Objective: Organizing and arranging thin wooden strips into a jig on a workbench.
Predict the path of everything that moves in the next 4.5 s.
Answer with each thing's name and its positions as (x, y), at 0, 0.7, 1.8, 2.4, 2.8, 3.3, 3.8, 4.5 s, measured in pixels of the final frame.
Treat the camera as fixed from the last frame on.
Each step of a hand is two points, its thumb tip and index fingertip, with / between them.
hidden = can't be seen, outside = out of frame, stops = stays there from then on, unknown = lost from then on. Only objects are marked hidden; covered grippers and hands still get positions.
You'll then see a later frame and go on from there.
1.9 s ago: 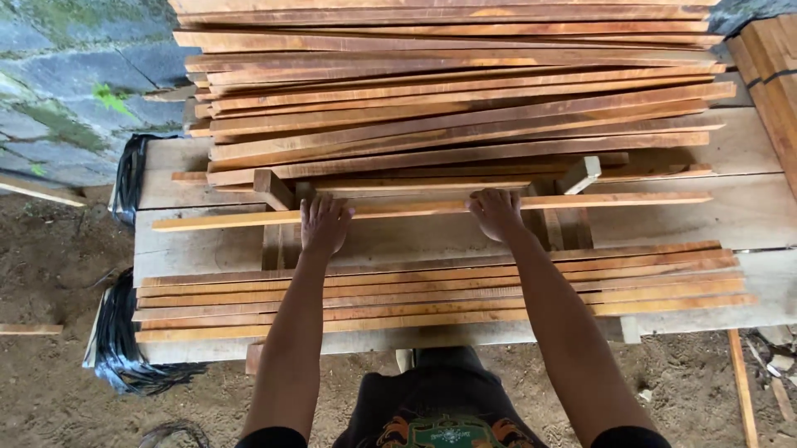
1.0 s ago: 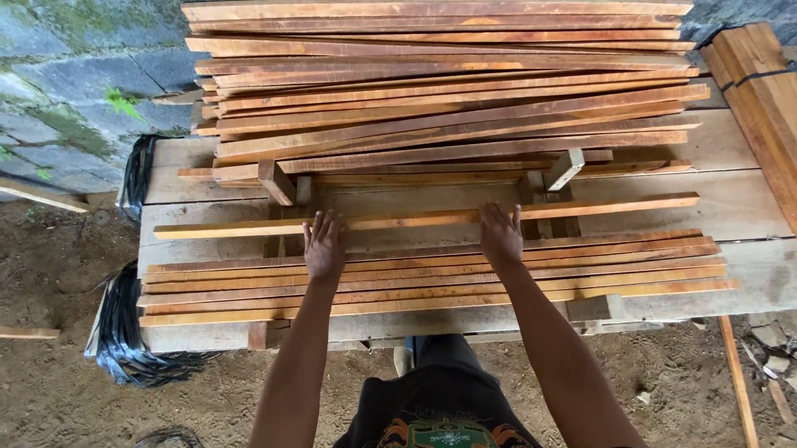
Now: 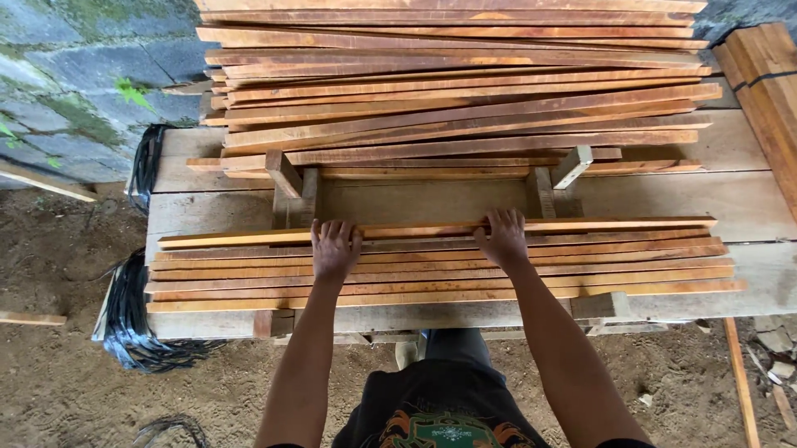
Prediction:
left hand: (357, 231)/(351, 226) (359, 230)/(347, 242) (356, 221)/(349, 230) (363, 207)/(353, 221) (360, 153)/(356, 151) (375, 134)/(366, 114) (376, 131)/(361, 114) (347, 138)/(338, 113)
right hand: (479, 231)/(485, 221) (474, 223)/(490, 237) (484, 226)/(490, 232) (490, 205)/(493, 216) (496, 148)/(500, 151) (493, 119)/(502, 102) (498, 110)/(512, 99) (490, 118)/(521, 99)

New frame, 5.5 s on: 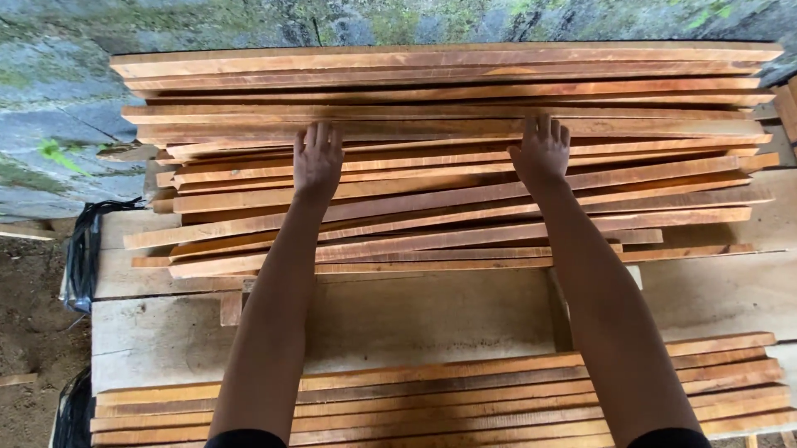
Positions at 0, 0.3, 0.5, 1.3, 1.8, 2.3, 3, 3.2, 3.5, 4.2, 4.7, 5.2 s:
reddish brown wooden strip: (446, 128) (438, 135) (449, 156) (443, 242) (438, 306) (423, 301) (417, 321) (415, 323) (415, 327) (419, 357) stops
left hand: (339, 153)/(335, 132) (350, 156)/(344, 126) (352, 166)/(345, 143) (327, 265)/(295, 248) (325, 314)/(308, 302) (330, 302)/(321, 283) (332, 331)/(317, 311) (330, 330)/(315, 318) (330, 336)/(315, 328) (329, 369)/(320, 349) stops
right hand: (513, 150)/(528, 124) (509, 141)/(514, 129) (503, 156)/(511, 148) (511, 245)/(544, 217) (468, 309)/(493, 290) (472, 298)/(477, 285) (473, 326)/(483, 304) (474, 324)/(488, 308) (482, 323)/(490, 315) (484, 361)/(492, 349) (474, 370)/(492, 346) (466, 400)/(481, 350)

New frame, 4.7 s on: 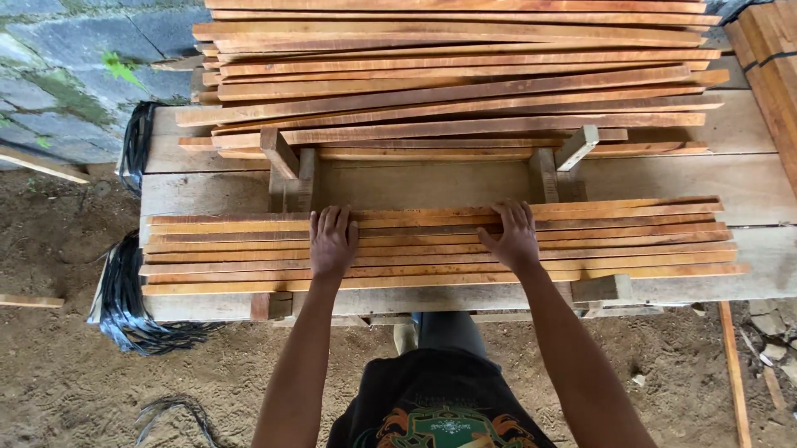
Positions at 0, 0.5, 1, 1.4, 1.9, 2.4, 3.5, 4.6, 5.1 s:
light orange wooden strip: (433, 223) (433, 223) (433, 223) (433, 223) (433, 223) (433, 223) (447, 219) (438, 205) (440, 195)
reddish brown wooden strip: (433, 215) (432, 216) (431, 215) (432, 213) (443, 202) (446, 188) (437, 170) stops
left hand: (355, 222)/(349, 207) (355, 223)/(349, 208) (356, 223)/(350, 208) (359, 229)/(362, 216) (364, 210)/(363, 199) (363, 194)/(350, 188) (384, 221)/(375, 214) (377, 209)/(366, 204) (366, 208)/(361, 202)
right hand: (478, 230)/(494, 206) (472, 254)/(485, 207) (471, 254)/(485, 207) (487, 220)/(493, 206) (492, 210)/(495, 193) (500, 194)/(519, 181) (491, 225)/(504, 217) (481, 214)/(497, 197) (497, 195)/(514, 188)

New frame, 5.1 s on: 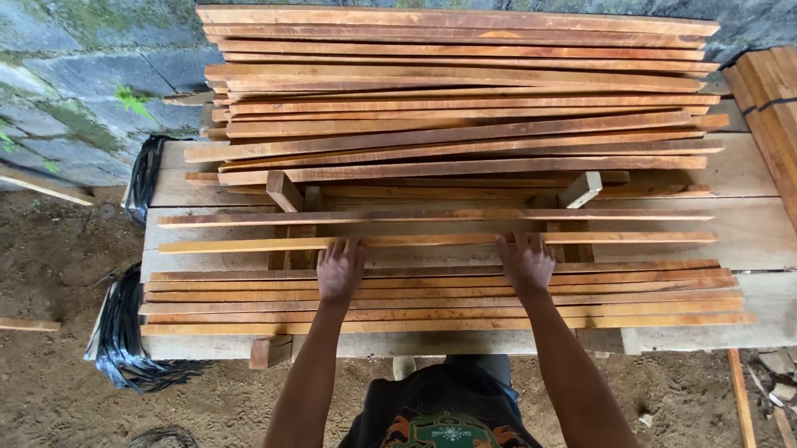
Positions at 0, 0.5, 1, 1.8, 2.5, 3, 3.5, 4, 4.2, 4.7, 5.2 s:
light orange wooden strip: (436, 239) (438, 222) stops
dark brown wooden strip: (435, 271) (435, 271) (436, 267) (432, 255) (431, 233) stops
orange wooden strip: (438, 281) (438, 281) (438, 281) (438, 281) (438, 281) (436, 283) (432, 268) (434, 266) (436, 256) (436, 239) (433, 239)
left hand: (363, 248)/(357, 241) (361, 249)/(357, 233) (372, 254)/(368, 252) (375, 262)/(370, 246) (367, 255)/(361, 235) (381, 266)/(371, 273) (385, 268)/(380, 264) (389, 271)/(379, 258) (381, 263)/(373, 253) (374, 260)/(367, 240) (367, 264)/(368, 262)
right hand: (494, 236)/(512, 229) (500, 240)/(511, 221) (472, 275)/(485, 263) (479, 252)/(499, 245) (492, 248)/(505, 232) (461, 285)/(477, 289) (457, 262)/(467, 265) (458, 265)/(468, 255) (465, 256)/(486, 252) (482, 257)/(491, 232) (459, 291)/(476, 291)

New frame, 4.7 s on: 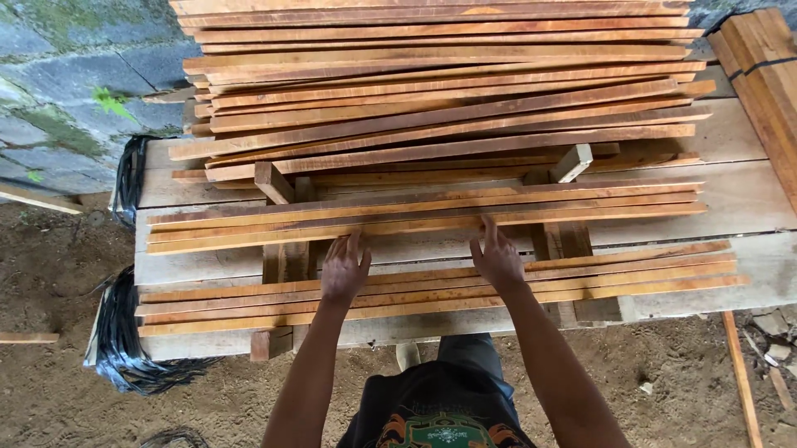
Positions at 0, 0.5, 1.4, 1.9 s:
orange wooden strip: (433, 275) (428, 275) (428, 258) (432, 249)
left hand: (366, 250)/(358, 229) (360, 254)/(361, 252) (384, 267)/(376, 255) (373, 256)/(364, 243)
right hand: (474, 241)/(483, 215) (453, 276)/(470, 275) (448, 258)/(458, 248) (460, 249)/(476, 239)

